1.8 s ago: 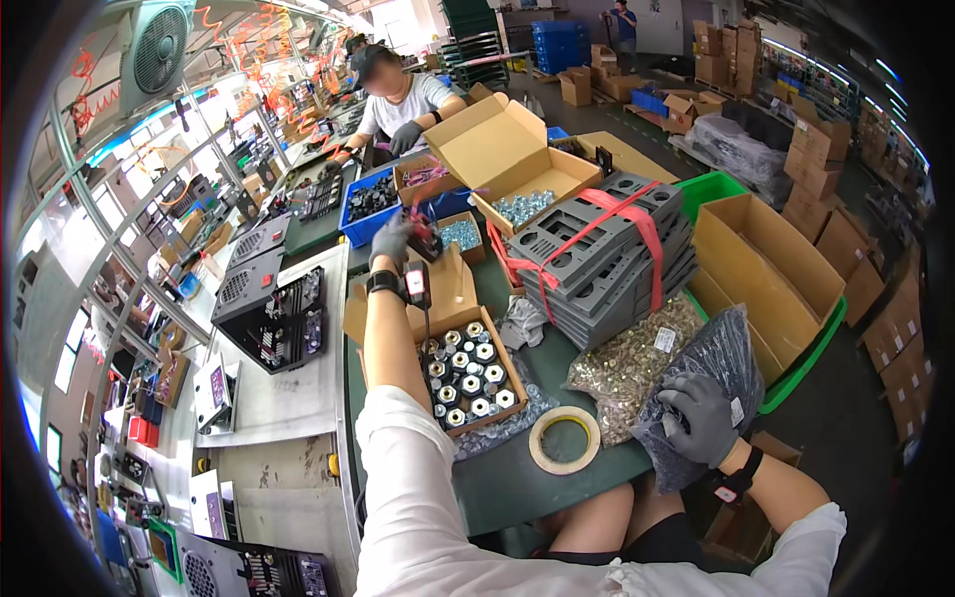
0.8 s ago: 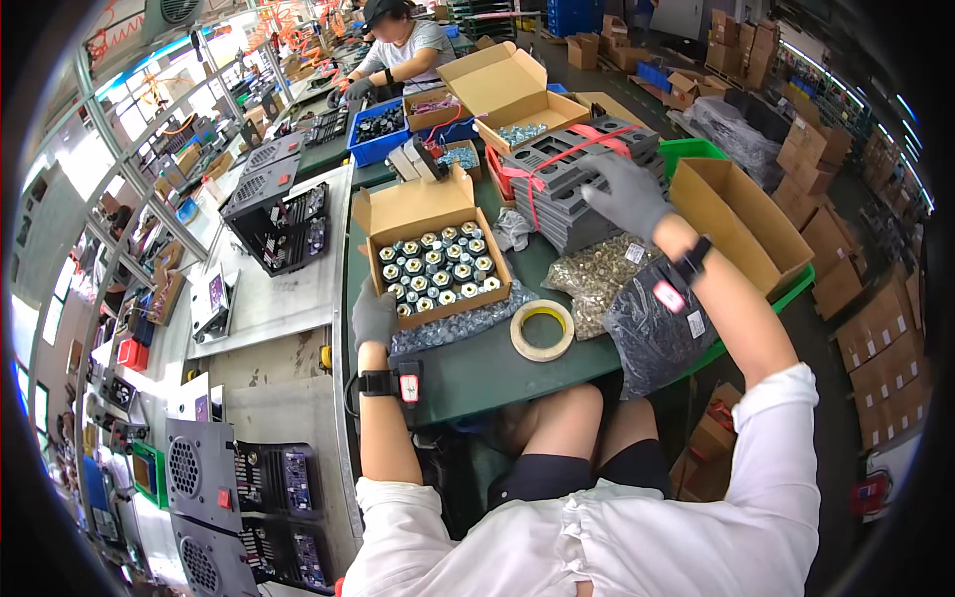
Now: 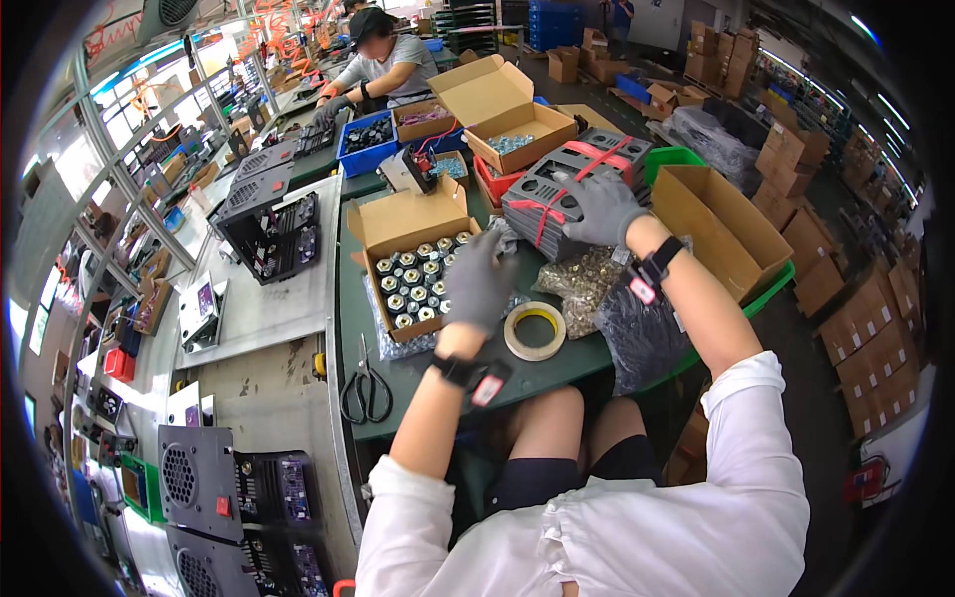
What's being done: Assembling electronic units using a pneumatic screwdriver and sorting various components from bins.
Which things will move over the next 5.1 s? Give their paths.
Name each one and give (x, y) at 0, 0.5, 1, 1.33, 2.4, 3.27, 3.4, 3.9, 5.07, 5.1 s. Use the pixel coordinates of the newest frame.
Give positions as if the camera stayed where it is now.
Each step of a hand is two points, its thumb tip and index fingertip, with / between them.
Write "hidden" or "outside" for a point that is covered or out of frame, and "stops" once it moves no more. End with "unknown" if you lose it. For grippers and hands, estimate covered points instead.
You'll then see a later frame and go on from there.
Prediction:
gray metal panel with cutouts: (549, 184) (549, 184) (550, 176) (537, 189) (483, 383) stops
open cardboard box of connectors: (425, 284) (425, 284) (425, 284) (425, 284) (425, 284) (425, 284) (425, 284) (437, 278) (448, 282) (448, 282)
left hand: (512, 261)/(495, 232) (561, 224)/(554, 222) (566, 212)/(549, 179) (558, 219)/(548, 195) (448, 404)/(426, 393) (439, 378)/(422, 364) (411, 353)/(389, 334) (427, 328)/(413, 319) (359, 262)/(347, 260) (361, 259)/(348, 259)
right hand: (568, 228)/(567, 178) (565, 212)/(558, 181) (623, 242)/(624, 226) (598, 275)/(597, 249) (445, 287)/(441, 269) (442, 267)/(446, 256) (465, 287)/(469, 268) (497, 295)/(489, 292) (499, 263)/(507, 250) (499, 265)/(509, 251)

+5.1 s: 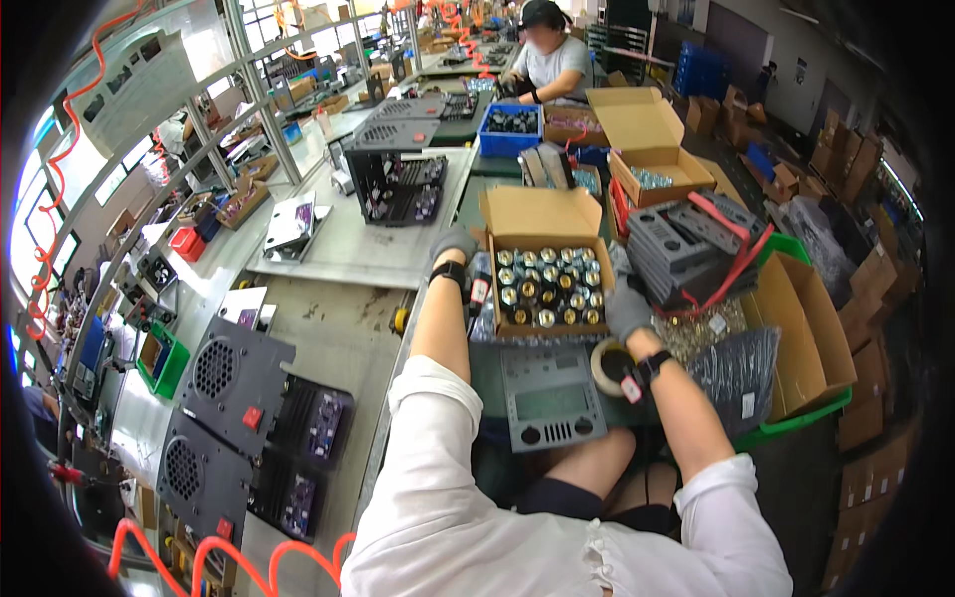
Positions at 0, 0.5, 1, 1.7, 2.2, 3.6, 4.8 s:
cardboard box with hinged lid: hidden hidden hidden (468, 232) (450, 235) (365, 291) (456, 225)
left hand: (474, 236)/(461, 230) (485, 229)/(484, 231) (481, 234)/(484, 234) (442, 206)/(443, 206) (406, 223)/(420, 214) (334, 313)/(322, 305) (431, 274)/(407, 268)
right hand: (604, 290)/(616, 281) (612, 301)/(621, 303) (609, 298)/(618, 302) (613, 297)/(620, 301) (603, 297)/(611, 300) (597, 292)/(604, 295) (551, 186)/(535, 159)

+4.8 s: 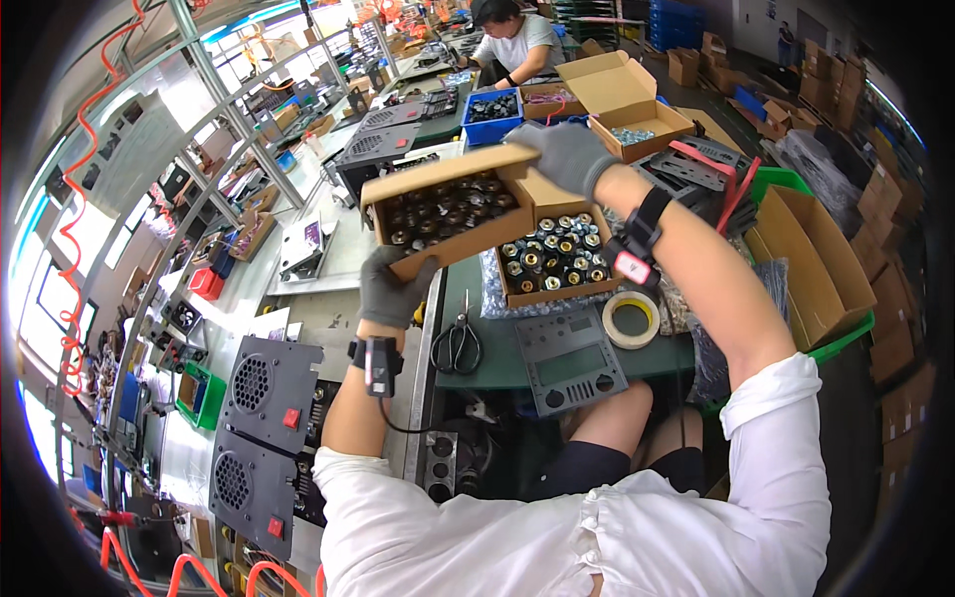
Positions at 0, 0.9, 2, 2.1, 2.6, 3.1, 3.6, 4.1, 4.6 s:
cardboard box with hinged lid: (449, 213) (531, 166) (555, 180) (556, 183) (560, 223) (554, 154) (551, 150) (559, 146) (551, 226)
left hand: (435, 263)/(412, 261) (486, 192)/(469, 174) (591, 235)/(596, 199) (590, 236)/(593, 201) (591, 247)/(590, 220) (599, 255)/(603, 226) (593, 258)/(598, 224) (582, 268)/(578, 222) (447, 301)/(430, 299)
right hand: (529, 160)/(509, 139) (610, 67)/(602, 61) (687, 190)/(674, 152) (690, 196)/(676, 158) (669, 276)/(655, 237) (656, 107)/(655, 89) (588, 153)/(593, 140) (597, 156)/(599, 161) (589, 139)/(593, 130)

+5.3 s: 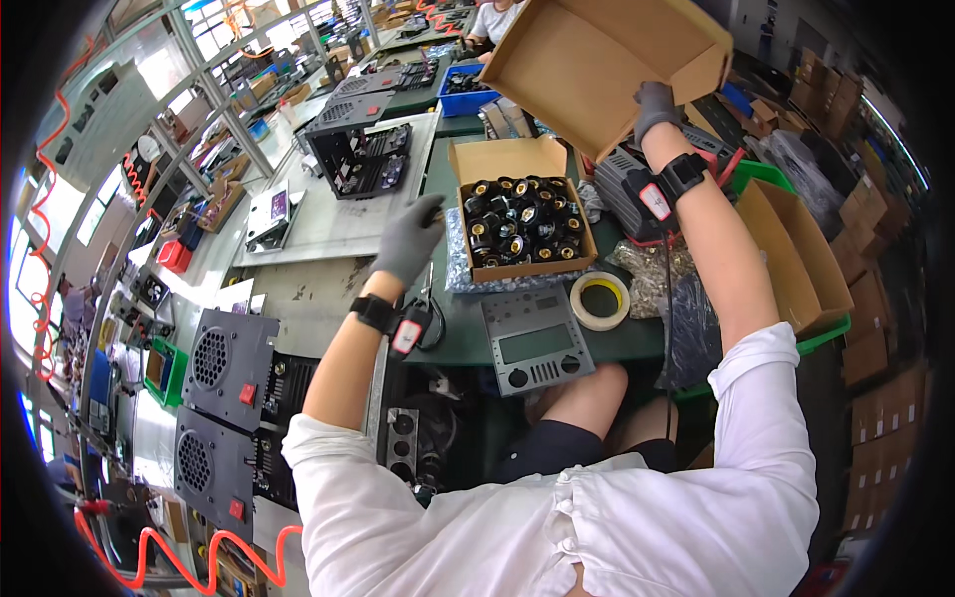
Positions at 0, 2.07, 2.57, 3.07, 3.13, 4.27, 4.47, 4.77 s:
cardboard box with hinged lid: (597, 67) (724, 457) (761, 456) (717, 491) (708, 492) (689, 469) stops
left hand: (438, 226)/(441, 206) (701, 467)/(720, 444) (711, 502)/(731, 455) (720, 432)/(718, 411) (715, 430)/(714, 408) (653, 432)/(648, 409) (652, 433)/(647, 413) (638, 431)/(633, 412)
right hand: (653, 77)/(643, 75) (666, 529)/(703, 494) (721, 482)/(763, 464) (734, 492)/(724, 502) (725, 489)/(716, 503) (705, 460)/(686, 467) (685, 455)/(675, 464) (678, 457)/(671, 463)

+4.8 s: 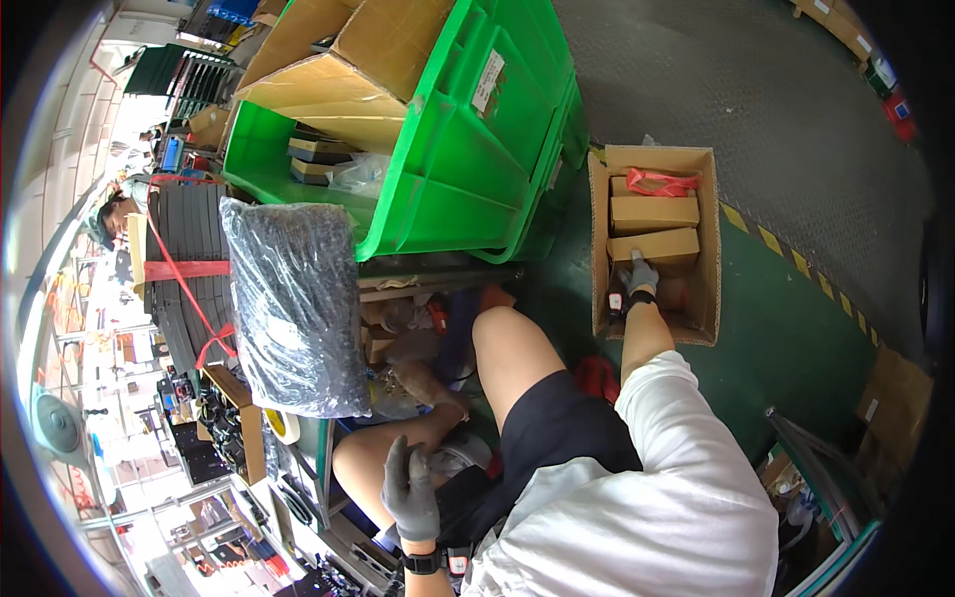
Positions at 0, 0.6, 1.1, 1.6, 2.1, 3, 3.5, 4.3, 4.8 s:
cardboard box with hinged lid: (654, 248) (632, 289) (632, 289) (632, 289) (632, 289) (632, 289) hidden hidden hidden
black round connector with brass core: hidden hidden hidden hidden (259, 497) (291, 512) stops
left hand: (418, 457)/(403, 439) (376, 450)/(407, 456) (303, 522)/(314, 513) (306, 533)/(316, 522) (292, 529)/(274, 522) (303, 522)/(288, 517) (289, 523)/(287, 509) (289, 518)/(283, 507) (296, 522)/(291, 511)
right hand: (634, 247)/(639, 253) (636, 236)/(631, 215) (272, 459)/(251, 444) (226, 393)/(217, 397) (276, 503)/(244, 492) (276, 503)/(292, 497) (274, 504)/(251, 497) (272, 502)/(257, 487) (289, 517)/(283, 508)

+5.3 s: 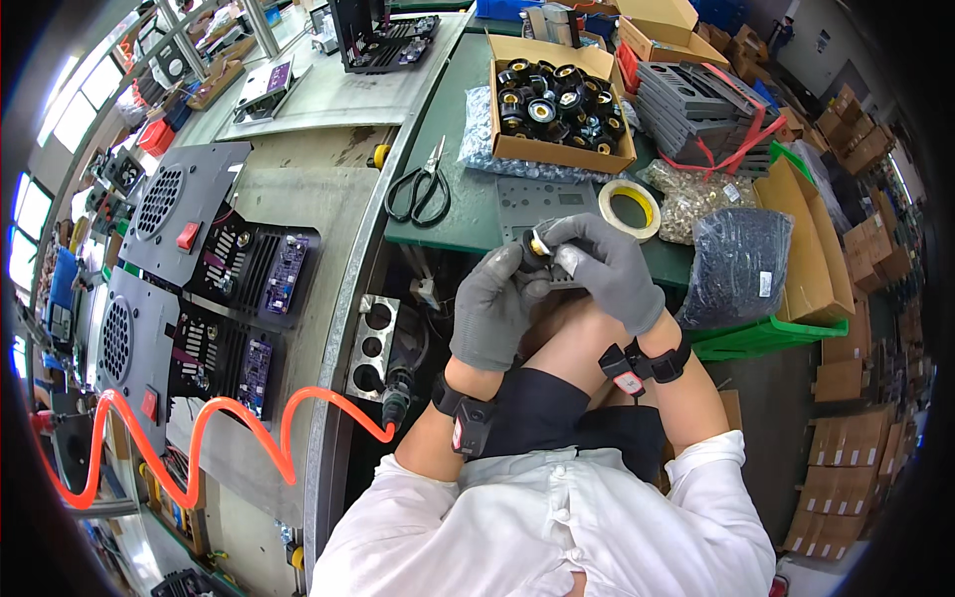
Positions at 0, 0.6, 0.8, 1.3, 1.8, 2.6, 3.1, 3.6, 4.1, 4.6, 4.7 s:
gray metal panel with cutouts: (548, 218) (552, 231) (556, 234) (560, 240) stops
black round connector with brass core: (533, 249) (532, 275) (546, 277) (559, 284) (556, 282) (566, 300) stops
silver connector nut and washer: (540, 243) (544, 246) (556, 256) (565, 267) (558, 277) hidden hidden (565, 288) (569, 291) hidden hidden
left hand: (505, 249)/(528, 242) (520, 284)/(531, 274) (528, 284)/(545, 268) (535, 293)/(557, 276) (528, 283)/(558, 272) (561, 304)/(572, 291) (555, 305)/(568, 291) (561, 307)/(572, 298) stops
right hand: (556, 253)/(551, 233) (546, 259)/(549, 248) (559, 269)/(560, 258) (568, 283)/(571, 266) (567, 293)/(567, 272) (567, 287)/(567, 273) (573, 300)/(553, 287) (572, 300)/(570, 277) (574, 304)/(572, 283) (554, 278)/(586, 291) (556, 272)/(582, 280)

